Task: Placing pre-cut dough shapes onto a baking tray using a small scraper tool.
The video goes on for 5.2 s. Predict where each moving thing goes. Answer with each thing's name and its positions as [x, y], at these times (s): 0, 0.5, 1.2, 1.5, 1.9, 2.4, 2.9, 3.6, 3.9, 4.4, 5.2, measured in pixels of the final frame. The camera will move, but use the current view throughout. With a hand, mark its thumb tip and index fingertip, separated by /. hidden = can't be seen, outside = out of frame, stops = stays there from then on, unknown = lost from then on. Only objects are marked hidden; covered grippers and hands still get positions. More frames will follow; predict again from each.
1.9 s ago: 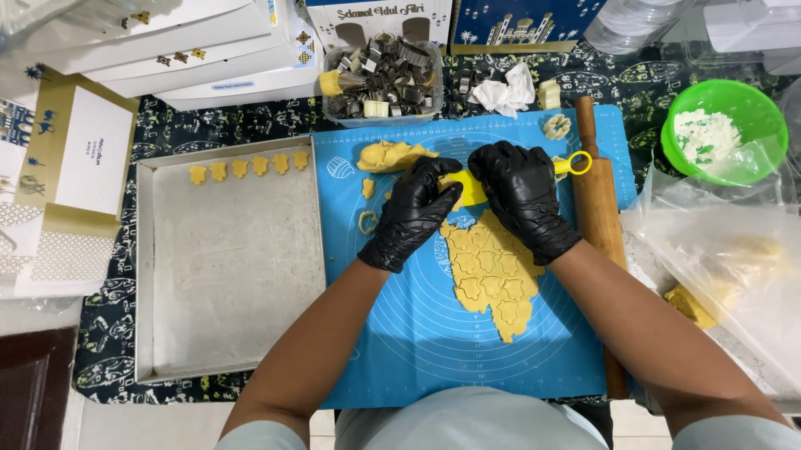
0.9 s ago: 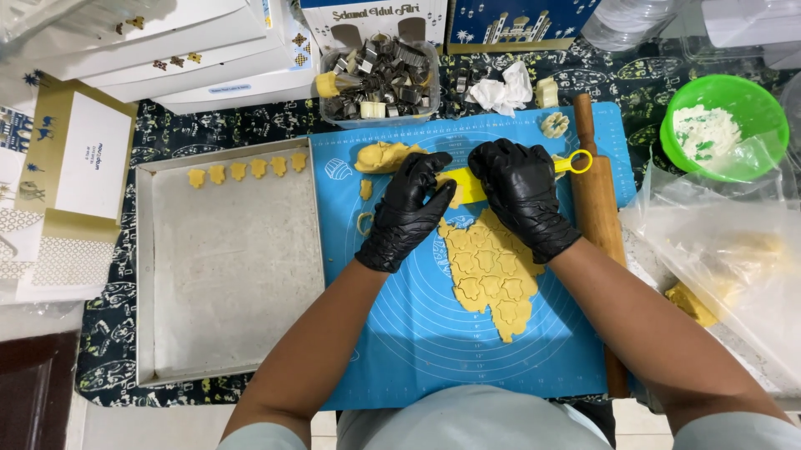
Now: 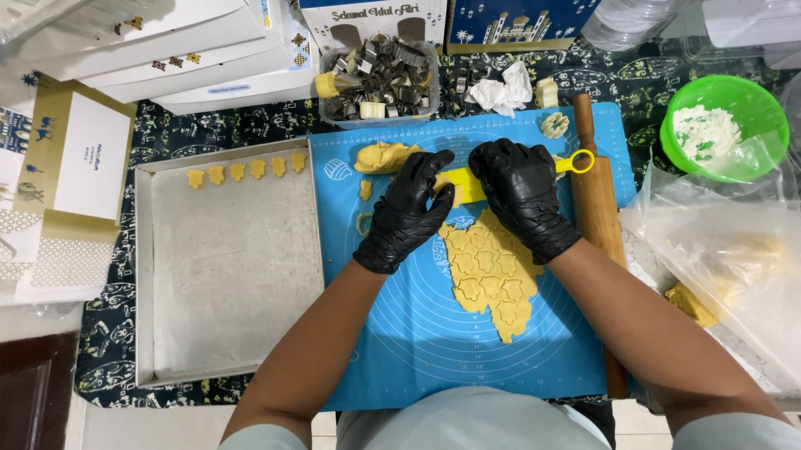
yellow plastic scraper: [471, 185] [471, 181] [473, 179] [472, 179] [473, 179] [472, 182] [471, 178] [473, 179] [474, 179] [478, 170] [499, 149]
flower-shaped dough cutout: [442, 183] [444, 182] [451, 182] [449, 181] [450, 181] [311, 180] [156, 179] [176, 181] stops
left hand: [453, 185]/[454, 149] [411, 163]/[419, 150] [441, 172]/[436, 154] [443, 171]/[433, 154] [444, 172]/[432, 150] [318, 120]/[328, 114] [154, 177]/[151, 170] [152, 172]/[157, 181] [149, 170]/[151, 169] [458, 179]/[447, 136] [451, 177]/[441, 138]
right hand: [486, 181]/[482, 153] [490, 178]/[486, 152] [491, 172]/[486, 154] [489, 172]/[489, 147] [490, 175]/[488, 151] [489, 170]/[488, 161] [491, 156]/[488, 156] [494, 161]/[487, 160] [491, 156]/[488, 155] [499, 164]/[489, 149] [521, 131]/[506, 126]

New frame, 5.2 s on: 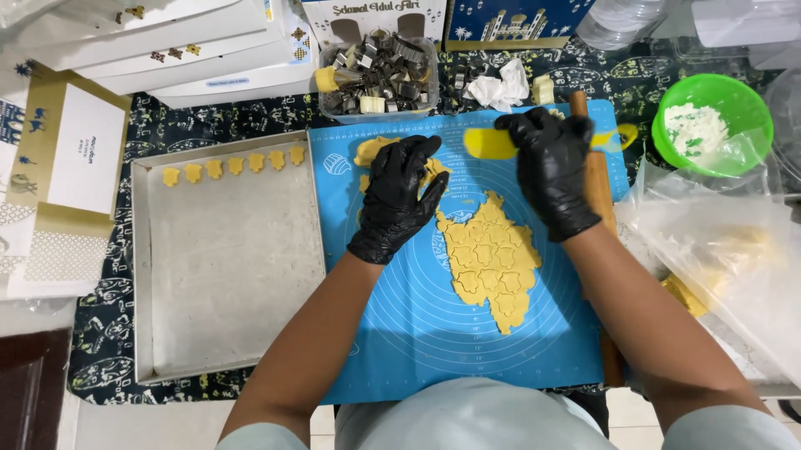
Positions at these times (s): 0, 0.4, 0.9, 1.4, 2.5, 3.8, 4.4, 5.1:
yellow plastic scraper: [496, 144] [514, 167] [505, 188] [502, 195] [495, 174] [492, 169] [489, 167] [506, 147]
flower-shaped dough cutout: [491, 214] [491, 214] [491, 214] [491, 214] [481, 181] [477, 173] [472, 172] [467, 175]
left hand: [448, 170]/[440, 131] [442, 164]/[430, 132] [447, 173]/[438, 138] [450, 173]/[440, 138] [460, 179]/[456, 156] [451, 171]/[444, 149] [445, 175]/[462, 166] [451, 177]/[453, 165]
right hand: [517, 125]/[502, 121] [526, 144]/[510, 134] [495, 161]/[493, 150] [494, 166]/[490, 158] [502, 153]/[494, 145] [498, 143]/[490, 134] [501, 151]/[490, 131] [537, 129]/[527, 115]

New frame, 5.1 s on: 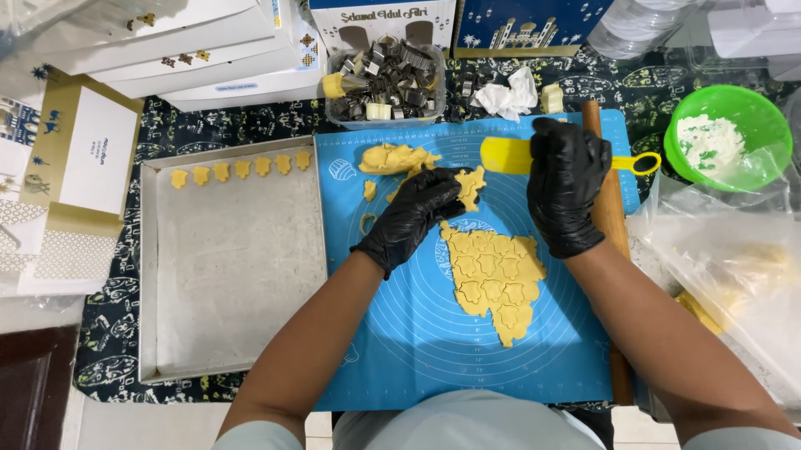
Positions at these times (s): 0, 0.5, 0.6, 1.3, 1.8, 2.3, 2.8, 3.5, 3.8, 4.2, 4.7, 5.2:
yellow plastic scraper: [511, 156] [502, 161] [501, 162] [499, 163] [484, 211] [479, 224] [484, 213] stops
flower-shaped dough cutout: [469, 185] [441, 169] [439, 167] [431, 169] [451, 186] [455, 192] [456, 189] [297, 180] [309, 187] [304, 185] [292, 185] [295, 186]
left hand: [454, 185]/[457, 173] [439, 169]/[436, 142] [437, 166]/[431, 139] [428, 164]/[423, 143] [457, 180]/[452, 149] [461, 184]/[459, 154] [456, 182]/[456, 150] [292, 174]/[286, 157] [302, 182]/[301, 165] [297, 183]/[296, 163] [282, 190]/[280, 165] [279, 185]/[281, 162]
right hand: [543, 139]/[533, 124] [535, 134]/[527, 123] [529, 134]/[526, 124] [524, 136]/[523, 124] [483, 178]/[481, 159] [474, 192]/[471, 170] [482, 180]/[479, 160] [485, 173]/[480, 154] stops

